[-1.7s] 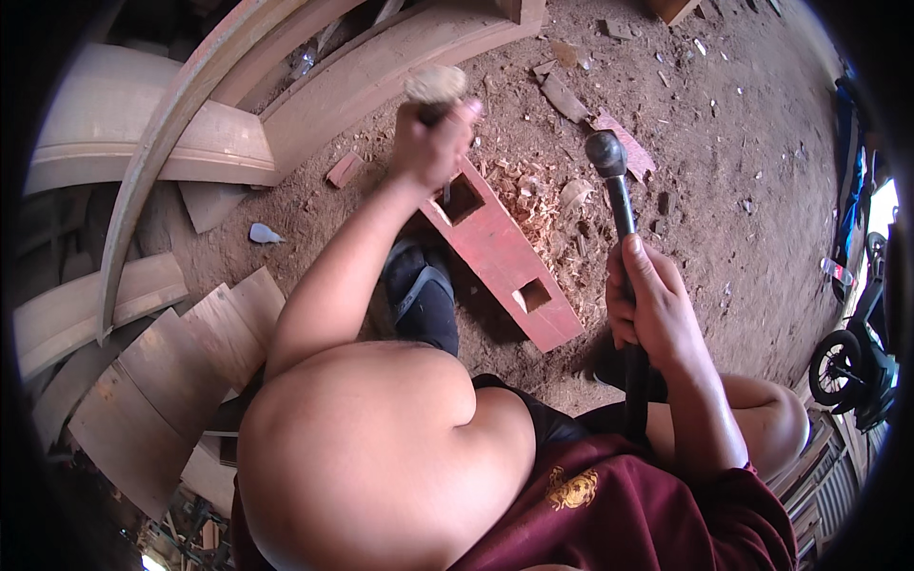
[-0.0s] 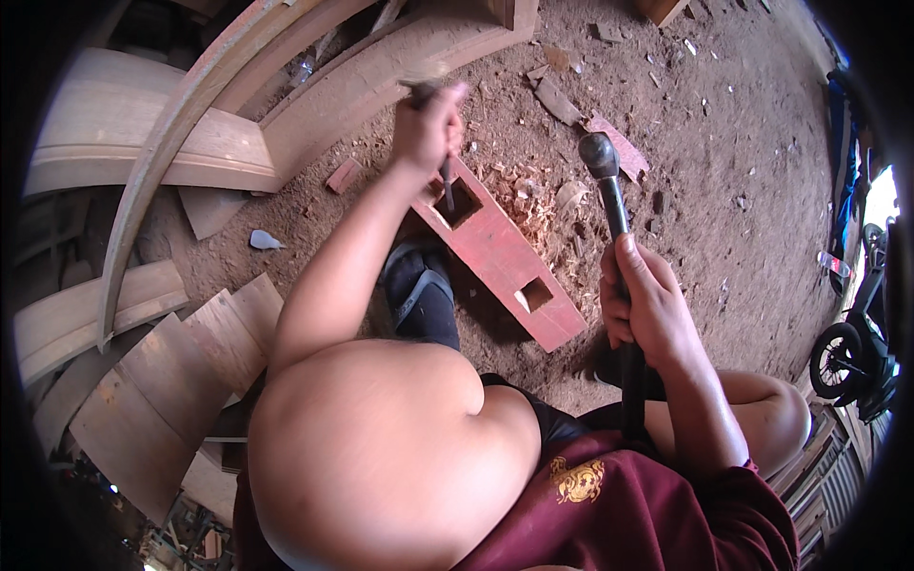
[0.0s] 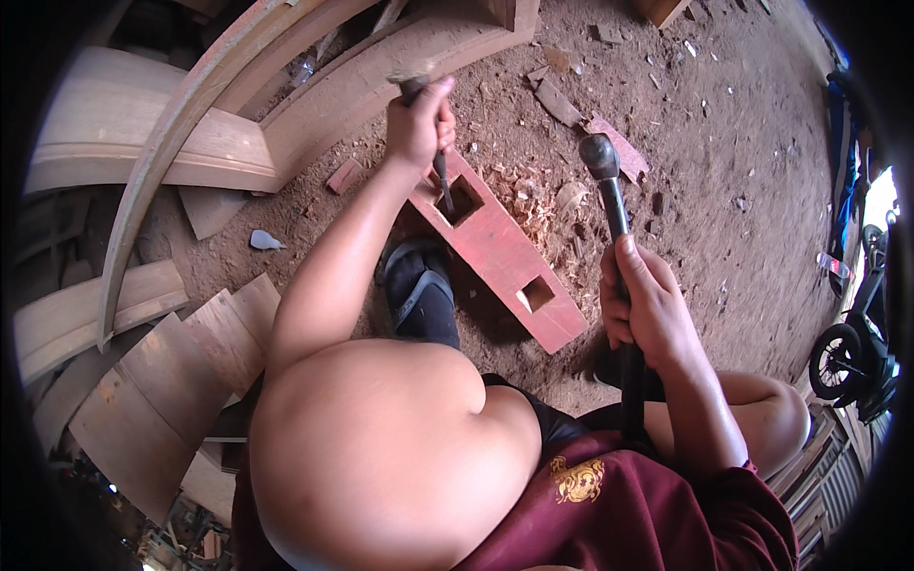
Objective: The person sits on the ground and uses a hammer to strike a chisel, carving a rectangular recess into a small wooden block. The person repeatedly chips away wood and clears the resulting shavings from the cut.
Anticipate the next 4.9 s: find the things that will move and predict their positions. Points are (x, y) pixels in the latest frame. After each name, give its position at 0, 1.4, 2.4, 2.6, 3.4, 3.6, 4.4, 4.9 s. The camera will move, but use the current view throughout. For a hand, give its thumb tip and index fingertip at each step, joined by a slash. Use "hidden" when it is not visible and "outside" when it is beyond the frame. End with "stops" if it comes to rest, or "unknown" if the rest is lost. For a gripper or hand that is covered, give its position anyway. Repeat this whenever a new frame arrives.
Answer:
wood-handled chisel: (427, 131) (468, 199) (365, 180) (331, 157) (410, 176) (374, 182) (194, 296) (108, 528)
ball-peen hammer: (621, 243) (536, 242) (633, 258) (581, 251) (592, 255) stops
red wooden block with two mortises: (498, 253) (498, 253) (498, 253) (498, 253) (506, 253) (494, 246) (480, 227) (480, 227)
left hand: (449, 85)/(443, 117) (498, 199)/(495, 186) (389, 152)/(395, 162) (378, 135)/(370, 161) (435, 193)/(411, 197) (413, 193)/(387, 197) (203, 257)/(200, 251) unknown
right hand: (626, 234)/(610, 279) (543, 266)/(566, 269) (623, 250)/(623, 283) (554, 265)/(577, 272) (500, 301)/(536, 233) (497, 297)/(529, 226) (429, 262)/(426, 244) (378, 241)/(377, 233)

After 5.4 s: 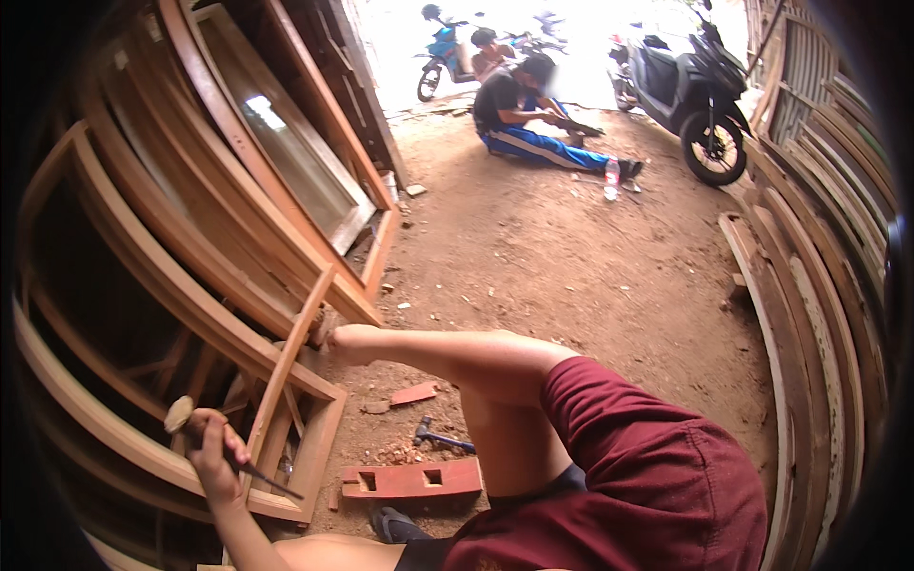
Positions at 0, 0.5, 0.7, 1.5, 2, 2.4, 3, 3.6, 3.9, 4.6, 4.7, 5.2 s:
wood-handled chisel: (224, 454) (294, 419) (299, 414) (298, 406) (294, 407) (295, 407) (295, 403) stops
left hand: (217, 415)/(219, 421) (301, 387)/(299, 384) (305, 384)/(305, 384) (303, 381)/(297, 378) (300, 380)/(291, 373) (297, 378)/(288, 371) (306, 378)/(294, 366) (309, 378)/(295, 370) (306, 376)/(295, 372) (308, 376)/(294, 364) stops
right hand: (330, 358)/(330, 361) (319, 391)/(311, 396) (319, 394)/(314, 396) (312, 376)/(316, 378) (306, 372)/(314, 379) (302, 370)/(308, 377) (321, 379)/(327, 378) (319, 381)/(331, 379) (318, 379)/(329, 377) (316, 366)/(321, 373) (318, 365)/(322, 371) (314, 359)/(326, 368)

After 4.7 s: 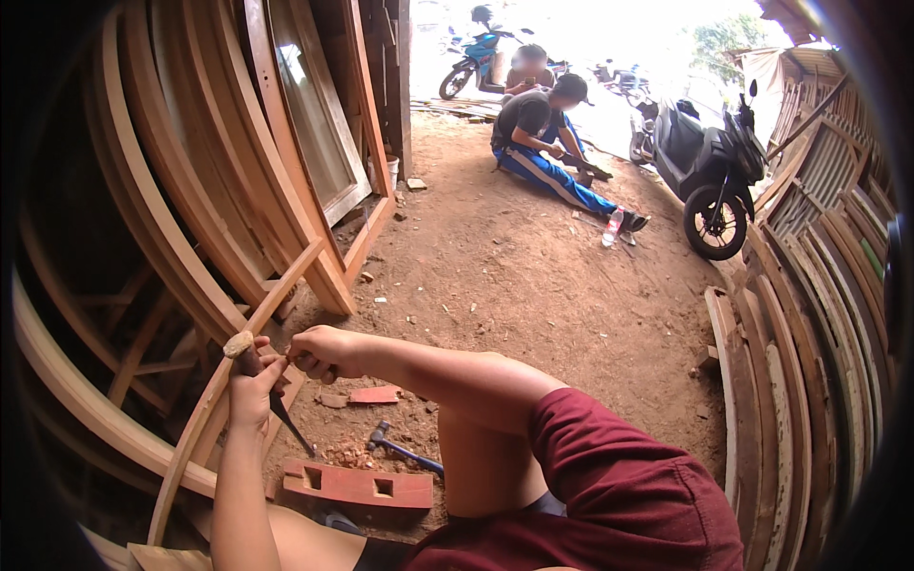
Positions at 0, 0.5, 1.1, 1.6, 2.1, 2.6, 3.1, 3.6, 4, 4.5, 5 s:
wood-handled chisel: (266, 388) (264, 386) (271, 389) (270, 384) (276, 393) (272, 393) (268, 392) (260, 375) (256, 380) (246, 374) (238, 378)
left hand: (281, 361)/(265, 341) (282, 360)/(268, 344) (281, 358)/(272, 345) (279, 353)/(276, 350) (290, 360)/(288, 354) (284, 357)/(284, 359) (276, 356)/(274, 357) (275, 352)/(275, 355) (261, 339)/(263, 341) (254, 333)/(252, 347) (241, 342)/(244, 343)
right hand: (292, 351)/(296, 359) (290, 343)/(300, 356) (291, 348)/(298, 359) (292, 343)/(299, 343) (299, 347)/(291, 346) (292, 360)/(295, 356) (289, 359)/(297, 363) (287, 359)/(291, 357) (284, 352)/(296, 354) (303, 320)/(318, 338) (320, 326)/(330, 333)

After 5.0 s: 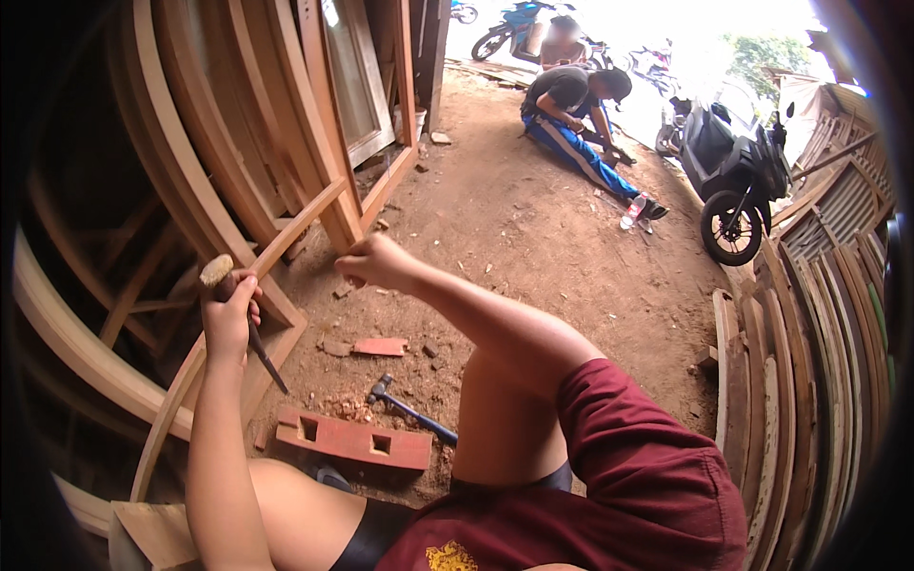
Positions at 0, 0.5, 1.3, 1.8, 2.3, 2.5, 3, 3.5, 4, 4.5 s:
wood-handled chisel: (241, 315) (139, 345) (148, 379) (110, 455) (126, 537) hidden (74, 420) (188, 410) (227, 411) (256, 410)
ball-peen hammer: (408, 410) (408, 410) (402, 396) (367, 430) (402, 413) (402, 399) (411, 378) (438, 454) (353, 412) (347, 408)
left hand: (249, 275)/(253, 276) (125, 286)/(127, 297) (110, 300)/(114, 310) (59, 408)/(70, 420) unknown
right hand: (339, 264)/(348, 273) (422, 360)/(429, 353) (399, 398)/(410, 397) (366, 435)/(373, 429) (397, 418)/(394, 411) (395, 405)/(390, 399) (387, 384)/(399, 384) (368, 433)/(374, 440) (395, 522)/(408, 529) (396, 512)/(412, 521)

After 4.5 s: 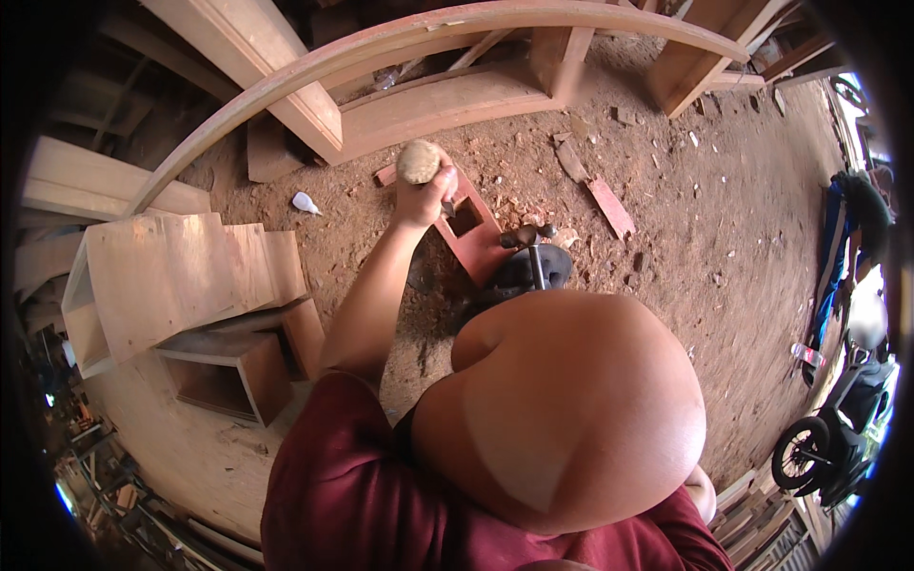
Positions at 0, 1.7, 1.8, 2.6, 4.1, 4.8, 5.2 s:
wood-handled chisel: (428, 178) (462, 172) (455, 171) (465, 178) (472, 185) (527, 246) (456, 189)
ball-peen hammer: (536, 266) (591, 203) (589, 207) (583, 170) (555, 179) (610, 205) (580, 181)
left hand: (453, 170)/(450, 172) (492, 162)/(486, 165) (484, 157)/(479, 164) (495, 170)/(488, 165) (499, 177)/(493, 174) (542, 245)/(526, 241) (483, 182)/(474, 180)
right hand: (469, 400)/(469, 413) (594, 220)/(591, 234) (594, 224)/(590, 237) (592, 208)/(591, 149) (551, 226)/(533, 185) (618, 222)/(618, 183) (605, 222)/(584, 164)

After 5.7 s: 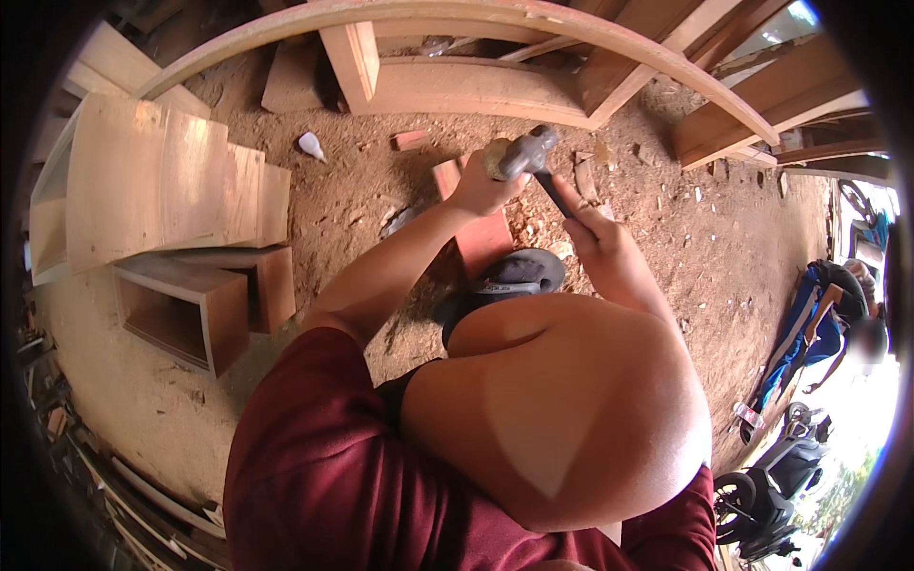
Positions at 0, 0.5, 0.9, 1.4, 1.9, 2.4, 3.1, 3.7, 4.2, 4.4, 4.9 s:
wood-handled chisel: (494, 167) (474, 152) (479, 160) (522, 179) (516, 158) (462, 152) (459, 170) (512, 175) (462, 249) (441, 172) (513, 168)
ball-peen hammer: (560, 200) (614, 210) (558, 196) (606, 238) (614, 269) (623, 292) (604, 266) (653, 211) (645, 256) (636, 268) (656, 229)
left hand: (529, 170)/(519, 164) (502, 147)/(493, 158) (511, 169)/(504, 156) (544, 195)/(540, 187) (544, 174)/(533, 172) (478, 153)/(479, 145) (487, 179)/(487, 175) (535, 196)/(526, 189) (493, 255)/(481, 248) (455, 157)/(449, 163) (536, 192)/(524, 185)
right hand: (579, 224)/(571, 179) (616, 242)/(615, 198) (572, 229)/(556, 185) (609, 260)/(606, 223) (612, 294)/(621, 260) (620, 297)/(627, 266) (597, 272)/(595, 254) (639, 222)/(651, 175) (643, 257)/(652, 223) (634, 269)/(641, 236) (660, 229)/(667, 193)

